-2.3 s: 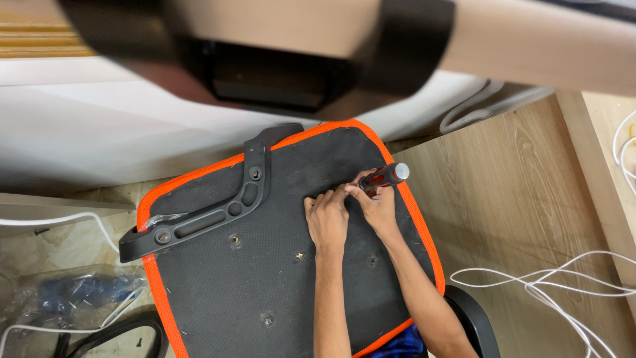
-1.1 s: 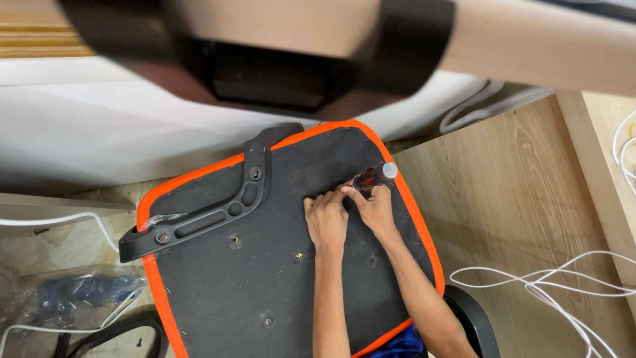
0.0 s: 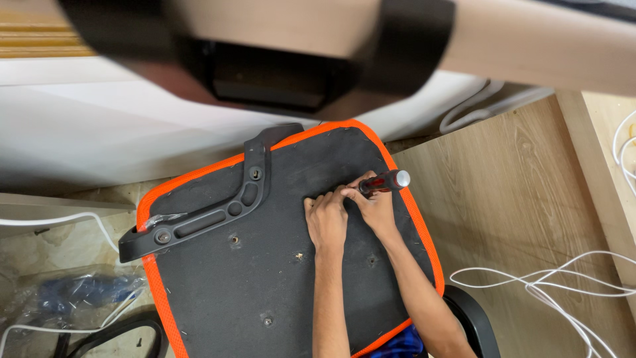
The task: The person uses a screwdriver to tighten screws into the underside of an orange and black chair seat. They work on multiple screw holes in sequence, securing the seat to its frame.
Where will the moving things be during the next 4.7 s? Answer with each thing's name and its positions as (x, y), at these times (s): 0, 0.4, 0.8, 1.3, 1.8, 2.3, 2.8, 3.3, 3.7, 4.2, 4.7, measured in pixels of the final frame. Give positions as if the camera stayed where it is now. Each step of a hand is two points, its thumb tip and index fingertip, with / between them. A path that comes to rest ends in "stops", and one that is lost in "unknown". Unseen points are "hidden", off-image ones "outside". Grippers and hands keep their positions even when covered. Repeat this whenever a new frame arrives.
red and black screwdriver: (381, 183) (369, 176) (373, 167) (376, 176) (376, 183) (383, 175) (371, 174) (372, 171) (371, 168) (375, 176) (372, 177)
right hand: (344, 188)/(350, 184) (347, 188)/(344, 183) (354, 186)/(347, 178) (348, 187)/(347, 182) (344, 188)/(350, 184) (348, 188)/(352, 186) (348, 186)/(349, 183) (359, 183)/(358, 167) (357, 186)/(356, 168) (364, 190)/(355, 169) (351, 187)/(356, 175)

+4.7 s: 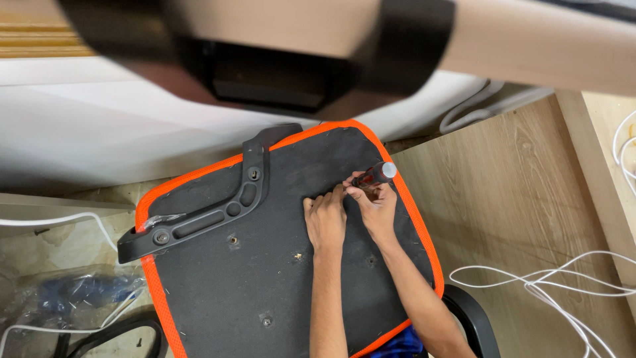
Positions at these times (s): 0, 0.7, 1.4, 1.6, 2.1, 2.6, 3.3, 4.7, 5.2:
red and black screwdriver: (372, 178) (370, 180) (368, 180) (368, 177) (365, 181) (401, 175) (384, 168) (377, 170) (357, 184)
black screw: hidden hidden hidden hidden hidden (353, 187) (334, 237) hidden hidden
left hand: (338, 196)/(337, 187) (339, 196)/(338, 186) (338, 198)/(337, 187) (337, 200)/(336, 186) (339, 196)/(339, 188) (338, 197)/(337, 189) (328, 222)/(330, 210) (331, 242)/(311, 243) (309, 244)/(299, 247)
right hand: (350, 188)/(355, 176) (349, 189)/(351, 177) (353, 188)/(351, 187) (352, 191)/(355, 173) (349, 191)/(351, 178) (382, 185)/(382, 172) (384, 185)/(371, 175) (378, 185)/(365, 178) (357, 202)/(345, 194)

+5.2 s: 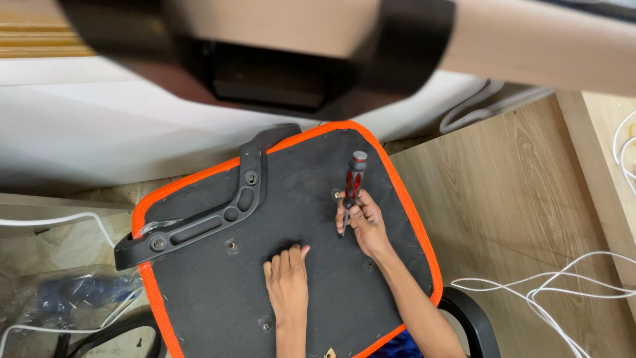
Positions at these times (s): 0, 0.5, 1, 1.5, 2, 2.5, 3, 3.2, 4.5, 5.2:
red and black screwdriver: (353, 187) (323, 216) (296, 266) (302, 250) (355, 218) (370, 217) (366, 228) (371, 235) (396, 253) (389, 264)
orange and black chair seat: (290, 252) (290, 252) (290, 252) (292, 252) (318, 245) (328, 246) (329, 246) (331, 248) (338, 252) (338, 252)
black screw: hidden hidden hidden hidden (319, 250) (332, 250) (334, 250) (332, 254) (332, 260) (331, 261)
left hand: (305, 248)/(295, 251) (285, 274)/(288, 245) (271, 268)/(277, 256) (279, 269)/(281, 255) (312, 251)/(314, 237) (325, 254)/(327, 236) (327, 259)/(330, 243) (322, 266)/(325, 251) (330, 269)/(329, 251) (330, 269)/(324, 252)
right hand: (353, 206)/(341, 197) (319, 238)/(323, 234) (309, 269)/(302, 258) (315, 258)/(308, 244) (360, 226)/(359, 215) (369, 228)/(370, 221) (367, 239)/(368, 235) (367, 245)/(370, 241) (366, 263)/(368, 249) (354, 270)/(354, 260)

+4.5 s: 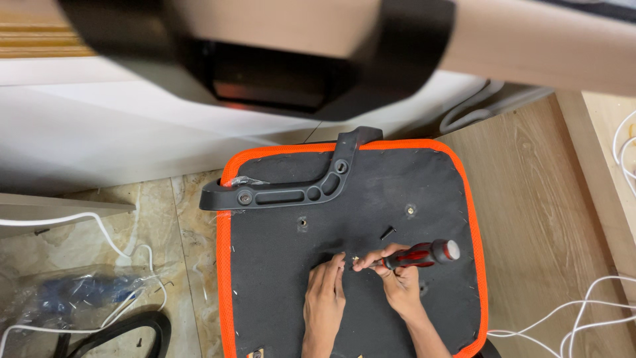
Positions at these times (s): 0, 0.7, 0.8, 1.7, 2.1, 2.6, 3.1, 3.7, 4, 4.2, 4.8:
red and black screwdriver: (411, 257) (404, 268) (404, 268) (410, 256) (422, 241) (418, 250) (414, 256) (414, 256) (411, 257) (412, 257) (400, 262)
black screw: (344, 262) (343, 263) (343, 263) (351, 262) (361, 263) (356, 265) (351, 268) (351, 266) (350, 267) (350, 267) (342, 267)
left hand: (342, 271)/(341, 252) (341, 271)/(336, 253) (342, 270)/(336, 252) (341, 274)/(344, 259) (337, 259)/(327, 242) (341, 279)/(346, 261) (337, 269)/(337, 253) (338, 271)/(339, 253) (340, 272)/(338, 252) stops
right hand: (380, 266)/(382, 252) (368, 272)/(369, 263) (370, 273)/(373, 259) (378, 265)/(380, 251) (393, 253)/(394, 240) (387, 261)/(387, 247) (382, 267)/(384, 251) (382, 266)/(383, 251) (379, 267)/(380, 252) (379, 267)/(381, 252) (370, 271)/(370, 255)

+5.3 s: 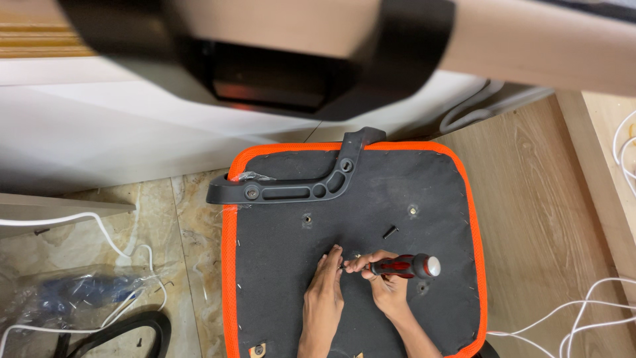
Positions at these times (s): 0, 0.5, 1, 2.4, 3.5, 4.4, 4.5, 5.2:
red and black screwdriver: (397, 266) (393, 274) (396, 273) (389, 279) (389, 276) (396, 274) (388, 281) (387, 280)
left hand: (338, 273)/(336, 249) (346, 271)/(345, 254) (346, 269)/(350, 258) (354, 275)/(352, 261) (351, 270)/(356, 260) stops
right hand: (366, 271)/(367, 259) (362, 275)/(365, 262) (373, 285)/(368, 258) (362, 282)/(374, 265) (366, 278)/(374, 262) (369, 284)/(367, 258) (365, 282)/(361, 267) (364, 281)/(362, 264)

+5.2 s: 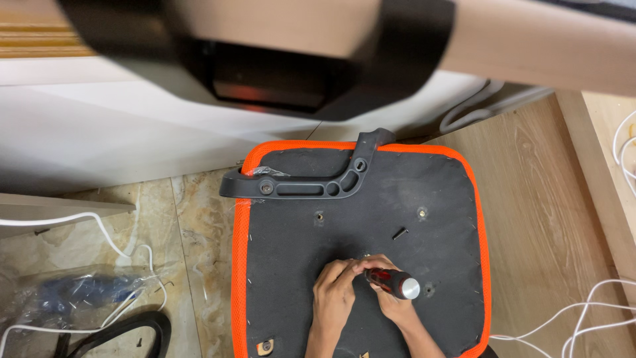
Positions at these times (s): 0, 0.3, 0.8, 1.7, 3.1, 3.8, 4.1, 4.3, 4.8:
red and black screwdriver: (389, 280) (395, 276) (392, 263) (384, 282) (388, 285) (391, 278) (414, 270) (407, 278) (396, 274)
right hand: (366, 281)/(364, 263) (366, 277)/(384, 265) (371, 274)/(363, 254) (360, 285)/(373, 270) (362, 287)/(365, 269) (368, 283)/(370, 262) (381, 278)/(389, 257) (390, 286)/(372, 261) (368, 278)/(379, 263)

